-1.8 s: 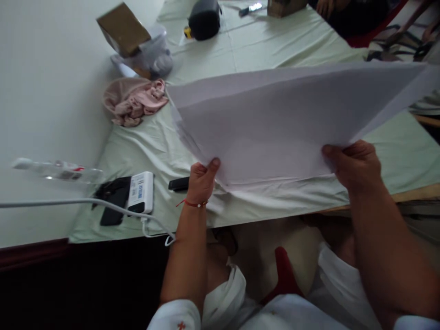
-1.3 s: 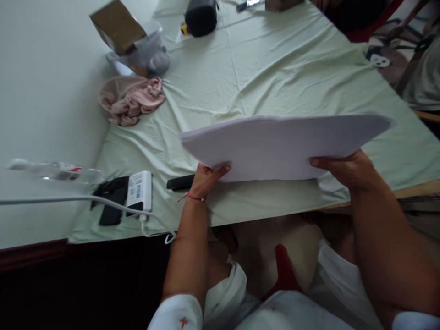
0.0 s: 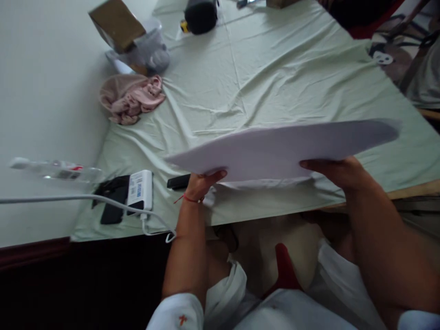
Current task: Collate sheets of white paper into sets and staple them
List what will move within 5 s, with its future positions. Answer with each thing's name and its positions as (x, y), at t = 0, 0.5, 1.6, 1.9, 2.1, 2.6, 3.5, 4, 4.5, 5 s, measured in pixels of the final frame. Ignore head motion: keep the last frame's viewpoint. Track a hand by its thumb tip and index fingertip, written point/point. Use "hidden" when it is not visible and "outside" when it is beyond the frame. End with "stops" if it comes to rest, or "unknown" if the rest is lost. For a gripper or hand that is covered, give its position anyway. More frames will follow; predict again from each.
stack of white paper sheets: (278, 153) (280, 159) (268, 142) (274, 139) (279, 132) (282, 129) (264, 139) (259, 147) (262, 148) (265, 148)
left hand: (228, 172)/(218, 164) (232, 176)/(223, 168) (229, 161)/(226, 152) (233, 163)/(235, 159) (236, 163)/(238, 167) (241, 170)/(230, 180) (232, 173)/(224, 182) (227, 175)/(215, 186) (229, 177)/(220, 186) (229, 179)/(221, 187)
right hand: (298, 165)/(309, 150) (298, 164)/(306, 156) (298, 157)/(306, 155) (307, 145)/(314, 146) (310, 141)/(318, 141) (310, 141)/(320, 140) (304, 133)/(316, 153) (291, 157)/(300, 168) (299, 163)/(300, 165) (302, 175)/(303, 163)

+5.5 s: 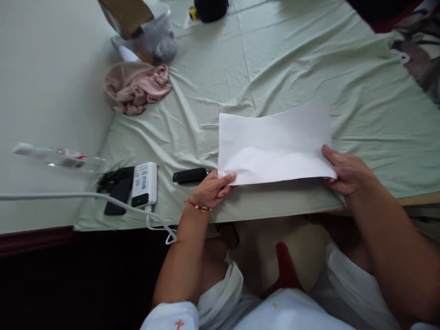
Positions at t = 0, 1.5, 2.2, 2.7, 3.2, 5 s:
stack of white paper sheets: (276, 148) (272, 151) (260, 151) (258, 146) stops
black smartphone: (119, 197) (119, 197) (119, 197) (119, 197) (119, 197) (121, 186)
left hand: (240, 175)/(229, 186) (225, 182)/(219, 185) (211, 186)/(206, 185) (199, 180)/(201, 167) (193, 189)/(202, 168) (134, 188)/(112, 185)
right hand: (314, 147)/(323, 159) (300, 161)/(307, 163) (287, 160)/(290, 163) (284, 157)/(288, 163) stops

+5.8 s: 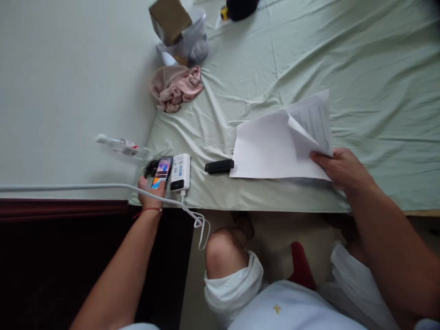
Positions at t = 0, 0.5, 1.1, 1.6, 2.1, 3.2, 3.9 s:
stack of white paper sheets: (280, 143) (282, 144) (284, 143) (306, 130) (304, 135) (324, 122) (326, 120)
right hand: (309, 156)/(309, 161) (310, 157)/(311, 162) (310, 155)/(312, 160) (336, 148)/(349, 149) (340, 148)/(352, 150) (362, 135)/(364, 134) (362, 136)/(367, 133)

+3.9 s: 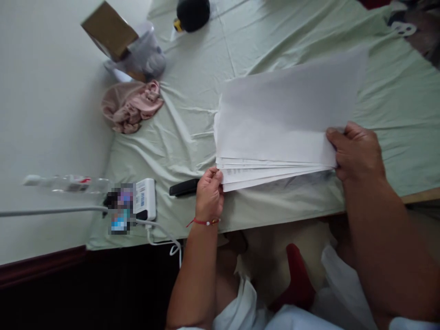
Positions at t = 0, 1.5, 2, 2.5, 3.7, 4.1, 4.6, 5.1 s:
stack of white paper sheets: (284, 123) (292, 136) (284, 146) (283, 142) (274, 136) (270, 129) (278, 126) (282, 120)
right hand: (322, 133)/(326, 131) (316, 154)/(328, 135) (311, 160)/(317, 143) (307, 157)/(311, 144) (306, 153)/(309, 144) (314, 145)/(321, 143) (317, 134)/(326, 136) (318, 129)/(328, 135)

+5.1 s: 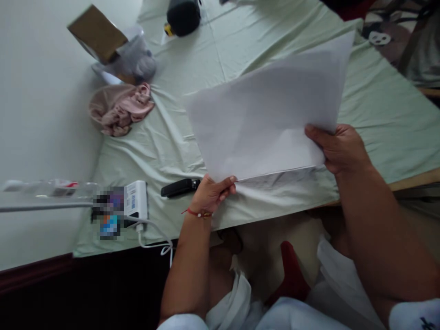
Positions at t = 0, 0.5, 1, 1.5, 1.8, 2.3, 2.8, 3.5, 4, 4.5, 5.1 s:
stack of white paper sheets: (267, 121) (254, 123) (253, 125) (268, 143) (260, 142) (267, 148) (272, 149) (268, 155) (265, 143) (271, 148) (276, 130)
left hand: (242, 177)/(231, 184) (233, 176)/(224, 183) (232, 174)/(224, 184) (238, 183)/(233, 194) (236, 174)/(230, 190) (223, 165)/(223, 164) (230, 169)/(228, 162) (226, 171)/(223, 168) (219, 169)/(212, 157) (228, 173)/(221, 167) (233, 172)/(233, 184)
right hand: (299, 128)/(309, 134) (295, 135)/(299, 140) (291, 146)/(294, 141) (298, 149)/(297, 138) (296, 146)/(299, 145) (304, 154)/(308, 152) (301, 151)/(303, 143) (298, 153)/(301, 153) (294, 150)/(299, 140) (297, 148)/(309, 140) (305, 141)/(313, 130)

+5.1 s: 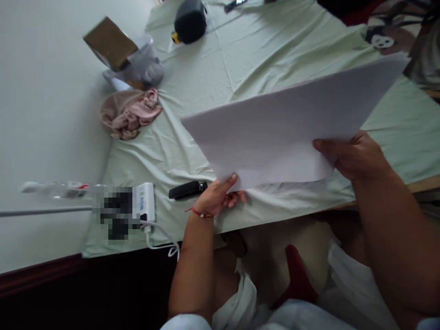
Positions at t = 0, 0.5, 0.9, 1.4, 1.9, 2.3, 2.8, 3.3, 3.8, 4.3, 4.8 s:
stack of white paper sheets: (283, 134) (278, 139) (269, 143) (268, 143) (253, 149) (246, 156) (250, 157) (247, 152) (247, 151) (268, 143) (267, 157)
left hand: (241, 174)/(240, 186) (245, 184)/(237, 186) (239, 185)/(232, 185) (226, 180)/(218, 193) (161, 181)/(168, 182) (179, 176)/(185, 170) (185, 177)/(189, 170) (188, 179)/(191, 170) (190, 180)/(192, 172) (175, 178)/(188, 168) (232, 174)/(232, 176)
right hand: (312, 144)/(320, 133) (309, 148)/(314, 138) (301, 153)/(308, 152) (296, 150)/(302, 153) (280, 157)/(281, 158) (271, 161)/(275, 165) (272, 160)/(279, 165) (270, 158)/(276, 164) (269, 157)/(274, 161) (298, 154)/(309, 153) (306, 149)/(312, 152)

